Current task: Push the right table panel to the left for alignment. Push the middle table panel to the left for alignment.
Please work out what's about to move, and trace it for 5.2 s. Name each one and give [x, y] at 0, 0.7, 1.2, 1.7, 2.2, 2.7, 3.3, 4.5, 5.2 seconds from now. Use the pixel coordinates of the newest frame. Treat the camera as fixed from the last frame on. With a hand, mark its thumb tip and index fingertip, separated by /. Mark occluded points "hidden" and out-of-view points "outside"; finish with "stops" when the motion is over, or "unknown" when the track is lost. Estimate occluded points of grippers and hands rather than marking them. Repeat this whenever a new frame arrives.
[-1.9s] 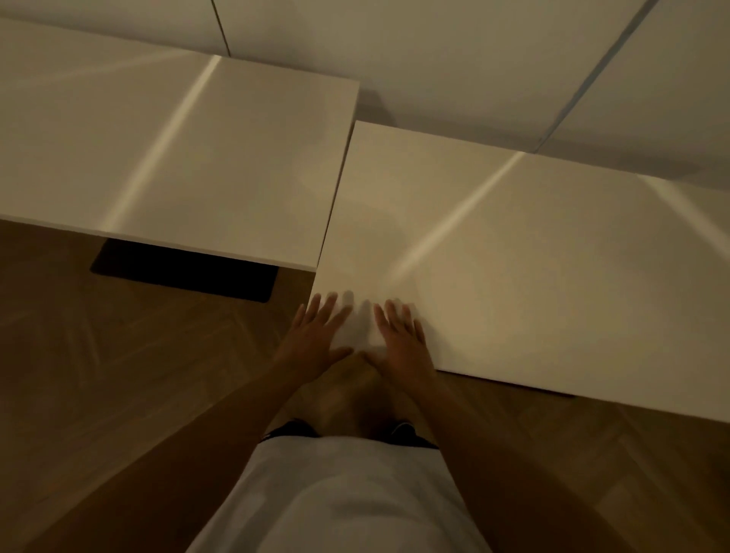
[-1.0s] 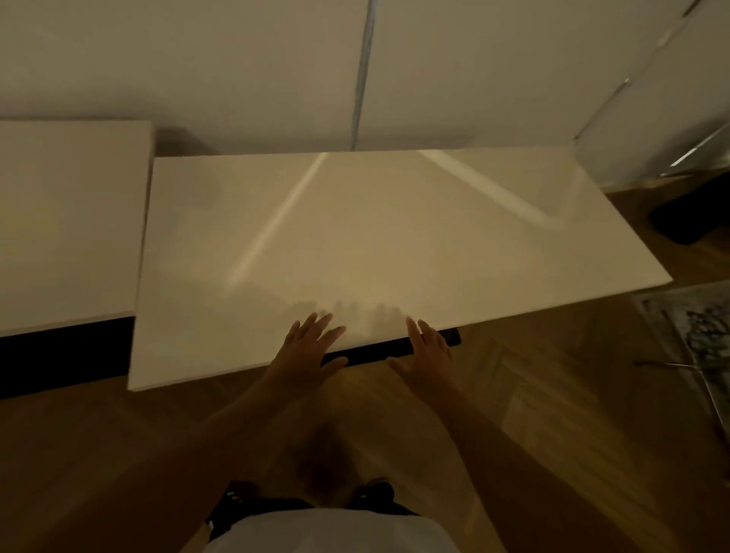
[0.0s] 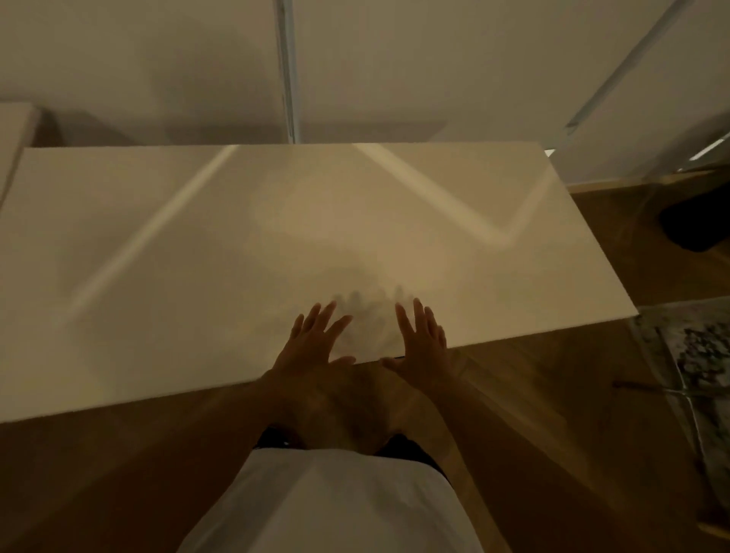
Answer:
white rectangular table with black base: [306, 251] [334, 242] [335, 239] [340, 239] [339, 237] [343, 229] [339, 229] [310, 233] [308, 232]
left hand: [355, 356]/[349, 315] [415, 352]/[391, 308] [412, 354]/[389, 309] [411, 350]/[393, 307] [413, 346]/[397, 305] [421, 334]/[402, 293] [423, 334]/[400, 294] [254, 350]/[238, 320] [249, 345]/[234, 315]
right hand: [377, 359]/[401, 303] [417, 349]/[414, 310] [415, 349]/[414, 305] [416, 348]/[417, 307] [420, 345]/[416, 306] [426, 331]/[420, 294] [426, 323]/[422, 292] [258, 369]/[253, 323] [264, 343]/[258, 313]

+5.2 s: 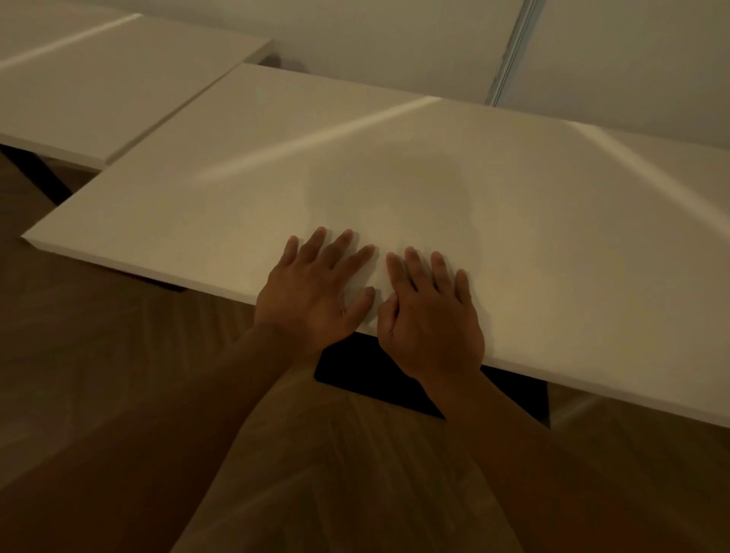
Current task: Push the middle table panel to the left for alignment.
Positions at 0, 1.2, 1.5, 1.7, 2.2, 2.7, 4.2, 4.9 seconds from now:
white rectangular table with black base: [479, 217] [471, 205] [466, 205] [455, 209] [404, 192] [321, 165] [304, 150] [307, 151]
left hand: [371, 287]/[366, 244] [362, 267]/[356, 228] [361, 266]/[356, 227] [362, 266]/[355, 224] [297, 253]/[303, 229] [162, 205]/[177, 179] [182, 187]/[197, 162] [186, 182]/[203, 158]
right hand: [391, 294]/[398, 256] [376, 272]/[388, 239] [375, 272]/[387, 239] [377, 272]/[387, 237] [301, 264]/[322, 237] [181, 220]/[213, 198] [178, 191]/[209, 175] [190, 189]/[216, 173]

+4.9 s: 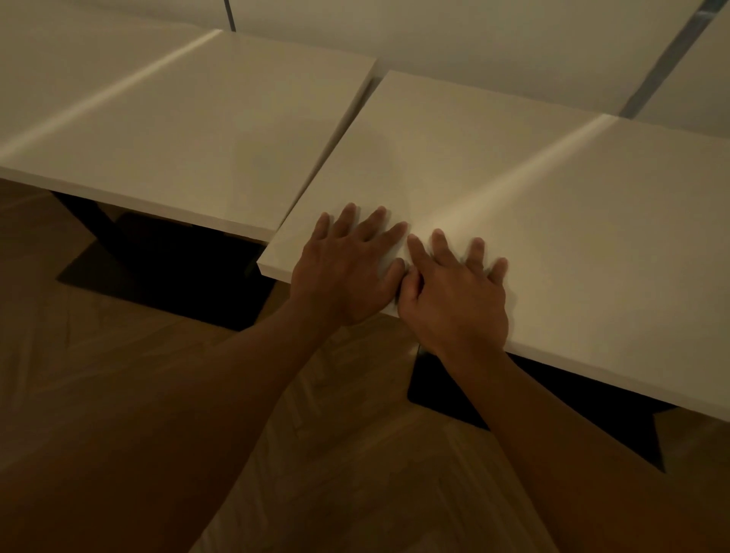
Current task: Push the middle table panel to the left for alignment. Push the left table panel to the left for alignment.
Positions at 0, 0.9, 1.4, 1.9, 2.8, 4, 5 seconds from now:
white rectangular table with black base: [614, 230] [676, 244] outside outside outside outside [715, 239]
left hand: [403, 258]/[399, 220] [579, 337]/[567, 296] outside outside outside outside/[712, 310] [516, 287]/[493, 230]
right hand: [411, 269]/[417, 238] [606, 337]/[608, 297] outside outside outside outside [486, 323]/[500, 240]

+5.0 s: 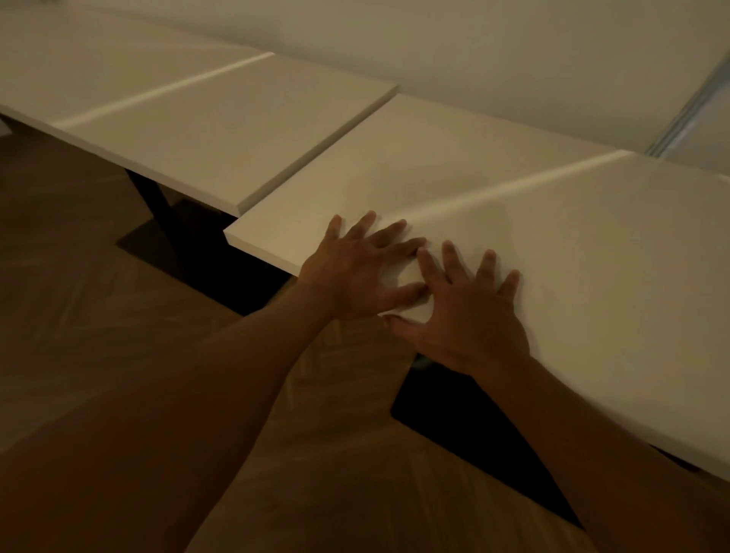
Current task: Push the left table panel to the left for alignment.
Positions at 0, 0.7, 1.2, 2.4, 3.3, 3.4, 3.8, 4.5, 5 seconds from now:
white rectangular table with black base: [616, 262] [617, 267] [617, 278] [612, 272] [616, 270] [616, 270] [610, 269] [610, 269] [617, 275]
left hand: [425, 286]/[424, 234] [426, 271]/[424, 223] [426, 265]/[424, 222] [320, 262]/[344, 209] [323, 248]/[345, 194] [324, 250]/[346, 195] [397, 294]/[415, 230] outside outside
right hand: [386, 313]/[426, 243] [386, 296]/[426, 232] [388, 291]/[428, 235] [316, 259]/[353, 217] [329, 235]/[357, 208] [328, 236]/[355, 209] [443, 301]/[476, 254] outside outside

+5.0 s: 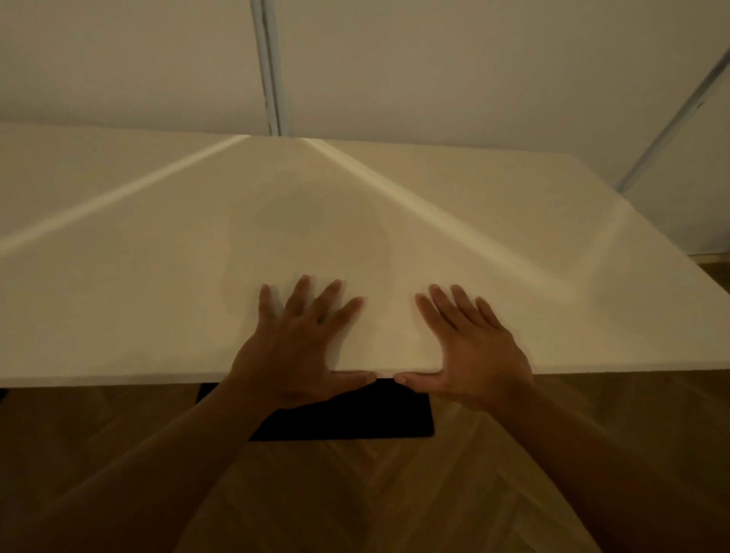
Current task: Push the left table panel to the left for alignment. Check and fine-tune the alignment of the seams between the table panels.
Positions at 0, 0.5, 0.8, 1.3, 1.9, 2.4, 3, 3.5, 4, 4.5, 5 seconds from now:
white rectangular table with black base: [291, 239] [298, 230] [295, 235] [316, 256] [316, 256] [316, 256] [316, 256] [377, 249] [400, 217] [420, 185] [362, 176]
left hand: [374, 370]/[361, 291] [385, 358]/[369, 282] [390, 340]/[373, 278] [388, 323]/[370, 280] [484, 206]/[469, 212] [590, 151]/[571, 167] [646, 171]/[634, 174] [635, 206]/[628, 213] [638, 203]/[630, 207] [621, 194]/[618, 198] [516, 186]/[505, 182]
right hand: [400, 376]/[423, 290] [411, 358]/[428, 282] [422, 328]/[431, 276] [416, 308]/[431, 267] [553, 199]/[541, 210] [600, 160]/[583, 189] [648, 184]/[631, 203] [634, 224]/[629, 229] [641, 213]/[632, 228] [623, 205]/[614, 216] [529, 204]/[542, 194]

